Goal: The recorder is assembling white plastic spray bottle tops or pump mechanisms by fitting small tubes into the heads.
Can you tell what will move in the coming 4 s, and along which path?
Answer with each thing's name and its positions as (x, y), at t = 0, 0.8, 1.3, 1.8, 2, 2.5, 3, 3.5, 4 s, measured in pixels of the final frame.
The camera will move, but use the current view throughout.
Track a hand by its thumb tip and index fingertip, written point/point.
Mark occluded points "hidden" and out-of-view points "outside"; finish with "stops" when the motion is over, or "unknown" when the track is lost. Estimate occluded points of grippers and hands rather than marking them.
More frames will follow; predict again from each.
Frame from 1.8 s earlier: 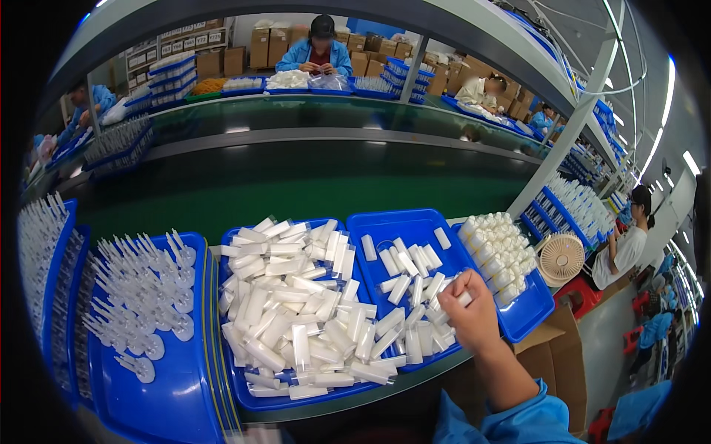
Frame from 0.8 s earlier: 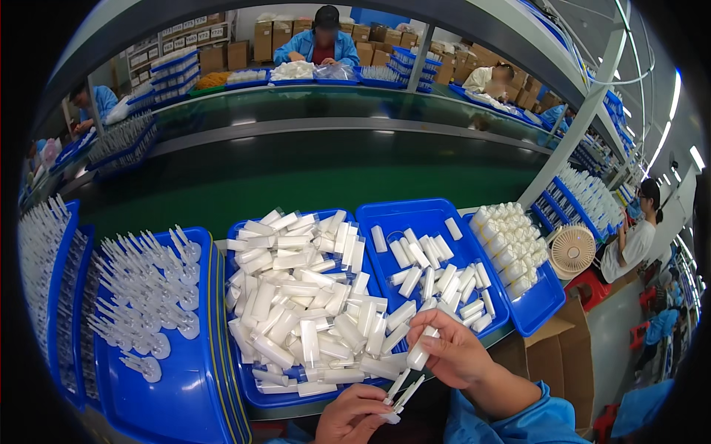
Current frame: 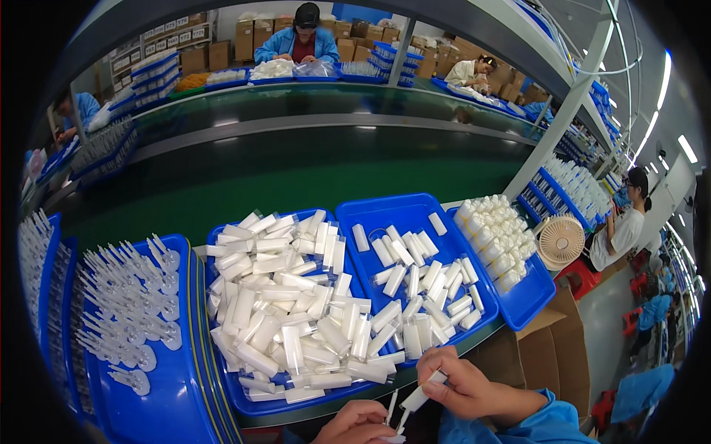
clear four-pronged plastic base: (393, 426) (373, 418) (385, 401) (389, 404) (387, 407) (380, 419) (377, 413) (387, 408) (392, 423)
white plastic tube: (423, 391) (384, 391) (406, 383) (409, 390) (407, 396) (399, 411) (389, 389) (402, 385) (404, 406)
white plastic tube: hidden (424, 282) (418, 331) (415, 346) (419, 358) (405, 399) (379, 382) (387, 378) hidden
white plastic tube: hidden hidden hidden hidden hidden hidden (408, 280) (401, 339) (414, 369)
left hand: (395, 438)/(392, 432) (378, 428)/(369, 417) (390, 415)/(394, 410) (390, 416)/(395, 412) (385, 421)/(397, 419) (386, 423)/(378, 411) (381, 422)/(377, 414) (382, 413)/(388, 407) (387, 427)/(389, 422)
right hand: (425, 391)/(421, 383) (433, 285)/(423, 273) (415, 325)/(402, 300) (413, 346)/(406, 333) (418, 356)/(416, 346) (406, 401)/(390, 391) (404, 286)/(399, 269) (398, 330)/(378, 320) (410, 362)/(407, 359)

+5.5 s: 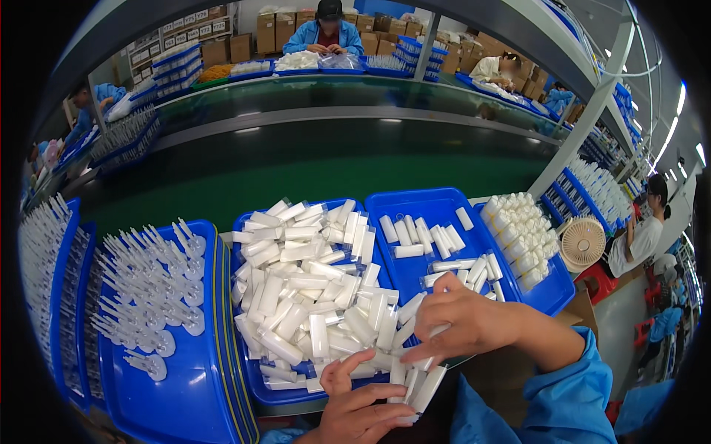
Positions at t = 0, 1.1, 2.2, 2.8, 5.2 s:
bundle of four white tubes: hidden (400, 425) (365, 437) (357, 393) hidden
yellow rubber band: hidden (476, 308) (431, 412) (417, 402) hidden
left hand: (411, 423)/(408, 412) outside/(423, 423) outside (396, 402)/(370, 358) (110, 340)/(111, 317)
right hand: (437, 362)/(422, 359) (463, 325)/(463, 313) (454, 385)/(444, 387) (489, 382)/(459, 354) (454, 236)/(449, 217)

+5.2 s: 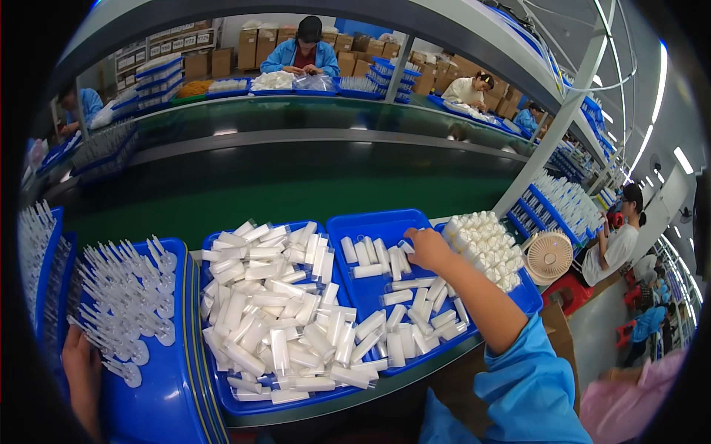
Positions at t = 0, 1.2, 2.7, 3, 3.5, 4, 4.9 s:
clear four-pronged plastic base: hidden (291, 442) (372, 413) (371, 413) (361, 416) (374, 407) (371, 437)
white plastic tube: hidden (406, 309) (403, 386) (392, 397) (377, 393) (391, 394) (388, 426)
white plastic tube: hidden hidden hidden hidden (410, 312) (398, 355) (405, 403)
left hand: (87, 351)/(88, 329) outside (368, 426)/(356, 415) (369, 419)/(361, 411) (365, 426)/(359, 415) (376, 420)/(380, 414) (375, 443)/(367, 434)
right hand: (412, 255)/(407, 238) (402, 304)/(399, 278) (405, 382)/(393, 347) (392, 396)/(379, 363) (407, 323)/(403, 288) (401, 347)/(379, 316) (413, 401)/(397, 369)

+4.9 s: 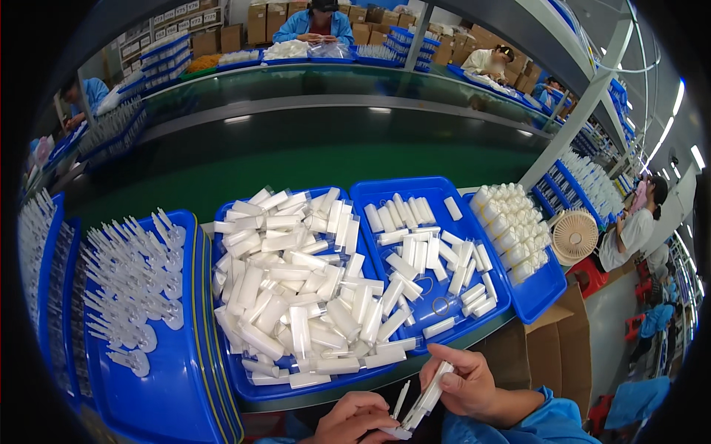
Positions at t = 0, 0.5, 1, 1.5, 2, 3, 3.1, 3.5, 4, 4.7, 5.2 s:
clear four-pronged plastic base: (398, 424) (396, 430) outside (361, 434) (377, 416) (387, 417) (388, 417) (392, 417) (400, 414) stops
white plastic tube: (417, 412) (419, 417) (376, 422) (384, 409) (395, 389) hidden hidden hidden hidden hidden hidden
white plastic tube: (435, 386) (423, 406) (359, 414) (373, 408) (370, 383) (406, 389) (404, 394) (394, 377) (392, 376) (398, 371) (406, 386)
white plastic tube: hidden hidden hidden hidden (456, 397) (432, 401) (432, 406) (413, 391) (420, 388) (423, 386) (430, 396)
white plastic tube: hidden hidden hidden hidden hidden hidden hidden (457, 285) (447, 292) (436, 350) (433, 366)
left hand: (401, 430)/(394, 420) (404, 438)/(393, 422) outside/(332, 442) outside/(359, 435) (374, 421)/(379, 422) (408, 431)/(410, 427) (411, 434)/(405, 421) (400, 420)/(384, 415) (402, 415)/(404, 413) (407, 413)/(409, 408) (414, 422)/(422, 419)
right hand: (444, 384)/(429, 349) (424, 401)/(413, 372) (359, 377)/(357, 357) (339, 379)/(338, 364) (445, 401)/(443, 375) (438, 397)/(422, 365) (436, 407)/(420, 377) (462, 293)/(455, 280) (436, 299)/(439, 283) (433, 350)/(416, 321) (433, 357)/(416, 319)

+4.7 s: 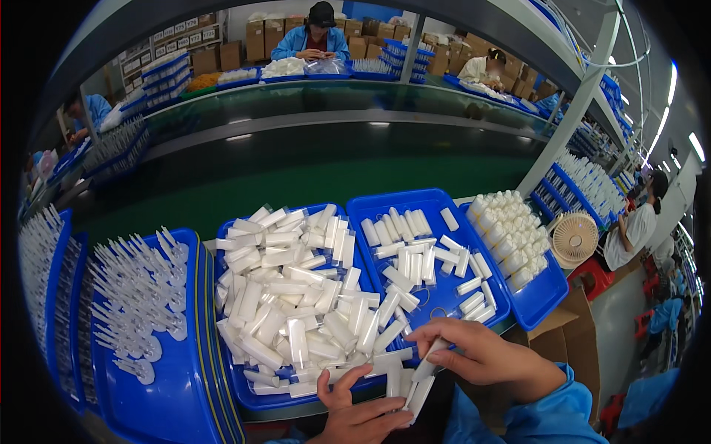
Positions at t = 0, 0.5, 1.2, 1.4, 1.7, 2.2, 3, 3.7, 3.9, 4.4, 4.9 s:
clear four-pronged plastic base: (140, 371) (140, 371) (140, 371) (140, 371) (140, 371) (140, 371) (140, 371) (140, 371) (140, 371) (134, 360) (182, 437)
white plastic tube: (394, 381) (402, 395) (403, 406) hidden hidden hidden hidden hidden hidden hidden hidden
white plastic tube: (430, 360) (428, 375) (425, 412) hidden hidden hidden hidden hidden hidden hidden hidden
bundle of four white tubes: hidden hidden hidden (396, 436) (387, 425) (365, 401) (377, 412) (443, 383) (572, 268) (556, 257) hidden
yellow rubber band: (438, 314) (438, 314) (438, 314) (438, 314) (438, 314) (436, 315) (391, 405) (438, 383) hidden hidden hidden
left hand: (405, 422)/(406, 416) (411, 431)/(419, 428) (411, 436)/(384, 412) outside/(410, 382) outside/(406, 427) (400, 407)/(383, 384) (398, 417)/(338, 352) outside (183, 430)/(178, 409) (135, 371)/(130, 354) outside
right hand: (428, 360)/(409, 331) (427, 366)/(410, 329) (423, 411)/(405, 382) outside (433, 300)/(432, 288) (439, 319)/(442, 315) outside (462, 396)/(459, 366) (572, 277)/(581, 264) (550, 253)/(557, 245) (438, 334)/(431, 320)

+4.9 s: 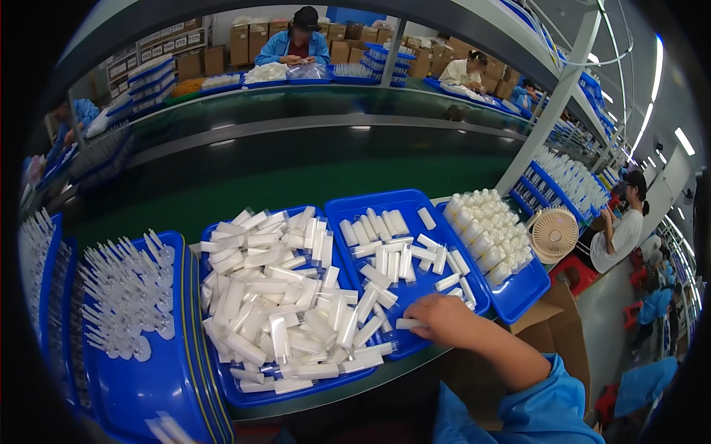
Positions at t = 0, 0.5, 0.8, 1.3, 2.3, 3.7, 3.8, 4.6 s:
clear four-pronged plastic base: (169, 430) (374, 409) (379, 404) (382, 410) (378, 410) (386, 424) (383, 424) (376, 415)
white plastic tube: (412, 323) (400, 354) (403, 349) (412, 373) (389, 385) (402, 417) (400, 416) (397, 392)
white plastic tube: hidden hidden hidden hidden hidden (420, 390) (415, 396) (385, 392)
left hand: outside (382, 424)/(381, 417) (381, 420)/(382, 415) (380, 423)/(385, 423) (381, 418)/(373, 407) (390, 432)/(384, 425) (391, 432)/(382, 423) (385, 428)/(381, 418)
right hand: (418, 331)/(410, 317) (408, 347)/(390, 319) (409, 334)/(387, 318) (412, 367)/(413, 358) (420, 355)/(405, 333) (416, 390)/(411, 382) (412, 398)/(408, 390) (432, 304)/(424, 271)

